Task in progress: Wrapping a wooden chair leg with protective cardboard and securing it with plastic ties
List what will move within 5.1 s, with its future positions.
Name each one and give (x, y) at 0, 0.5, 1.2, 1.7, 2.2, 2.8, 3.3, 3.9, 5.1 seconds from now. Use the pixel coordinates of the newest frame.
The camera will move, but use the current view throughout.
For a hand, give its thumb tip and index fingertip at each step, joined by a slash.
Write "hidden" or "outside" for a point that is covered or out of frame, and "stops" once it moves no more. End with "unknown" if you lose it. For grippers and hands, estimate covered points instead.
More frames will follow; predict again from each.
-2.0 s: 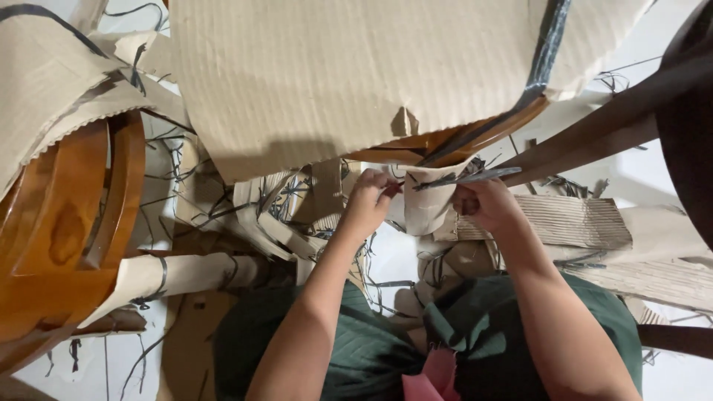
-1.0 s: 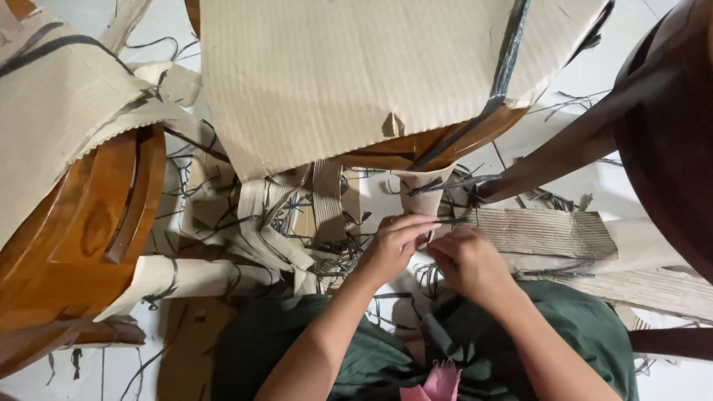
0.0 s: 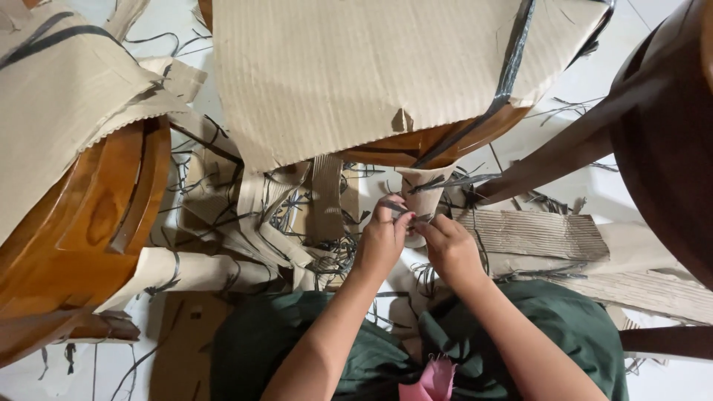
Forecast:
black plastic tie: (410, 216) (413, 219) (407, 227) (410, 216) (415, 219) (414, 216) (413, 219) (414, 222) (421, 226)
left hand: (411, 213)/(398, 200) (418, 223)/(423, 228) (395, 222)/(384, 216) (367, 206)/(373, 198) (413, 221)/(414, 224) (411, 223)/(415, 230) (409, 218)/(412, 221) (397, 221)/(405, 222) (420, 231)/(420, 229)
right hand: (427, 230)/(419, 231) (421, 229)/(420, 232) (418, 243)/(421, 251) (431, 227)/(433, 232) (429, 241)/(432, 244) (413, 235)/(410, 232) (428, 226)/(416, 226) (418, 233)/(421, 228) (421, 231)/(416, 231)

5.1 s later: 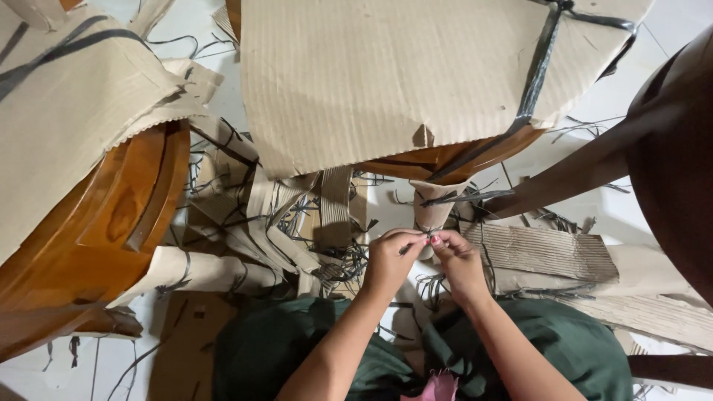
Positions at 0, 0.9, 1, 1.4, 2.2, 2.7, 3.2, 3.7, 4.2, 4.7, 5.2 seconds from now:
black plastic tie: hidden hidden hidden hidden (387, 283) (407, 268) (417, 270) (427, 262) (447, 244) (431, 230) (402, 236)
left hand: (427, 238)/(427, 236) (420, 240)/(416, 238) (417, 240)/(413, 239) (405, 229)/(402, 226) (368, 286)/(371, 272) (385, 282)/(389, 275) (373, 267)/(379, 284) (381, 285)/(386, 295) (376, 276)/(375, 267) (385, 253)/(369, 223) (395, 254)/(396, 238)
right hand: (427, 239)/(422, 239) (429, 243)/(429, 240) (433, 239)/(432, 239) (442, 233)/(440, 234) (402, 287)/(402, 286) (428, 266)/(426, 262) (457, 262)/(461, 276) (485, 249)/(476, 253) (530, 222)/(529, 222) (499, 217)/(495, 212) (447, 225)/(441, 221)

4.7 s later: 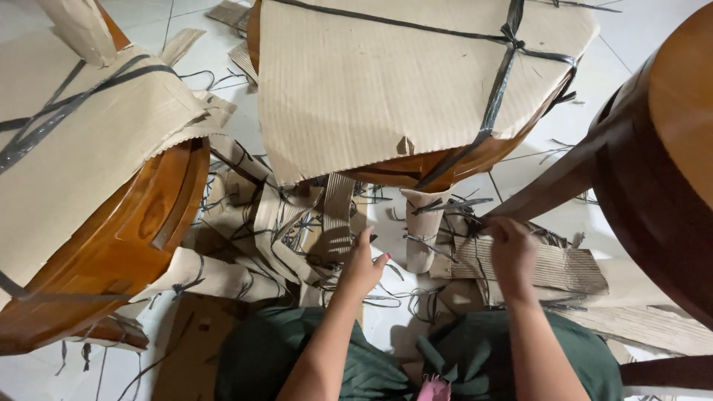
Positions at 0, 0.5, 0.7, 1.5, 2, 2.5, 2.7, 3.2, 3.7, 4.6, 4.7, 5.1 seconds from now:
black plastic tie: (429, 238) (402, 247) (403, 254) (428, 271) (428, 268) (418, 262) (414, 258) (414, 265) (421, 266) (431, 260) (430, 262) (422, 265)
left hand: (385, 258)/(371, 232) (395, 264)/(397, 248) (400, 268)/(402, 269) (417, 270)/(425, 267) (415, 272)/(422, 274) (414, 263)/(411, 255) (413, 260)/(407, 248) (414, 273)/(400, 253) (410, 267)/(417, 276) (419, 265)/(425, 264) stops
right hand: (493, 226)/(489, 221) (445, 237)/(440, 233) (445, 239)/(439, 234) (431, 281)/(431, 278) (429, 268)/(432, 268) (425, 270)/(421, 269) (423, 273)/(418, 269) (423, 272)/(422, 271) (432, 266)/(431, 267) (440, 269)/(439, 264) (435, 271)/(434, 267) (429, 273)/(428, 271)

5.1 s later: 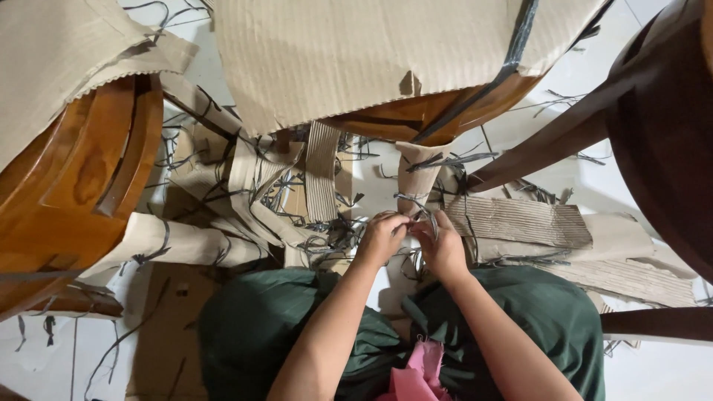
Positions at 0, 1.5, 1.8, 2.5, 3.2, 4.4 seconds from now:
left hand: (403, 224)/(411, 222) (403, 224)/(400, 214) (408, 236)/(402, 216) (403, 229)/(391, 221) (408, 222)/(387, 217) (409, 223)/(385, 220)

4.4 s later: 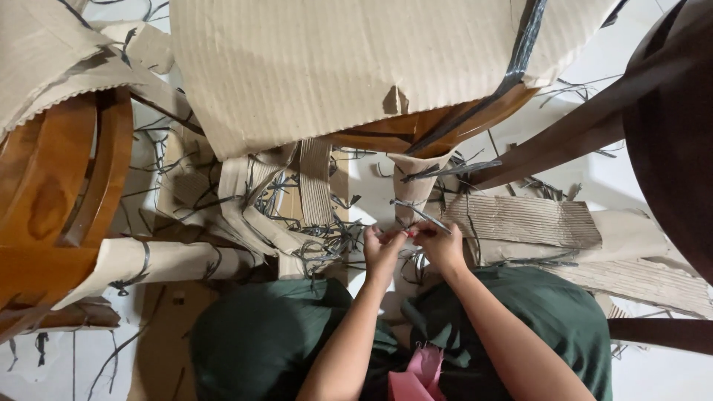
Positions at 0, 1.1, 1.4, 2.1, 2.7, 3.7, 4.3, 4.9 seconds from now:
left hand: (406, 233)/(381, 228) (409, 235)/(407, 235) (409, 235)/(405, 232) (406, 239)/(403, 236) (406, 236)/(404, 233) (401, 253)/(388, 240) (398, 288)/(393, 276) (381, 266)/(383, 267)
right hand: (415, 233)/(415, 227) (416, 233)/(411, 229) (415, 235)/(411, 231) (410, 237)/(409, 235) (412, 233)/(411, 228) (414, 252)/(421, 242) (406, 276)/(416, 242) (400, 263)/(405, 265)

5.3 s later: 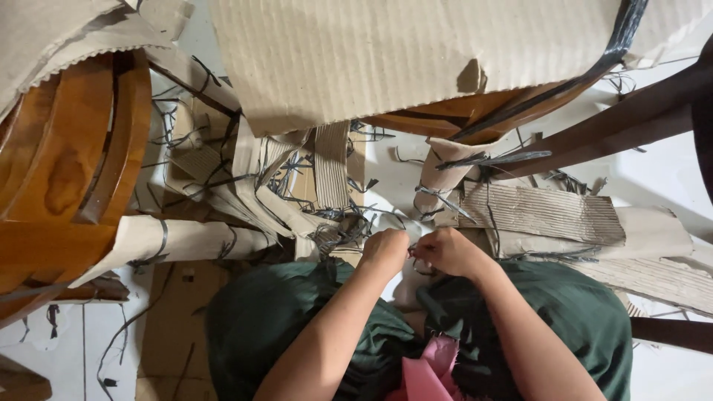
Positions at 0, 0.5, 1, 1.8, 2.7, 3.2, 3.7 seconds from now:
black plastic tie: (412, 253) (423, 251) (424, 248) (426, 245) (438, 222) (429, 227) (428, 233)
left hand: (399, 250)/(399, 257) (406, 258)/(408, 261) (405, 252)/(408, 257) (402, 238)/(404, 250) (392, 219)/(396, 221) (384, 220)/(388, 223) (391, 225)/(393, 240)
right hand: (420, 254)/(420, 259) (441, 266)/(437, 273) (445, 251)/(440, 265) (443, 254)/(440, 258) (480, 206)/(480, 221) (472, 235)/(468, 227) (457, 210)/(461, 216)

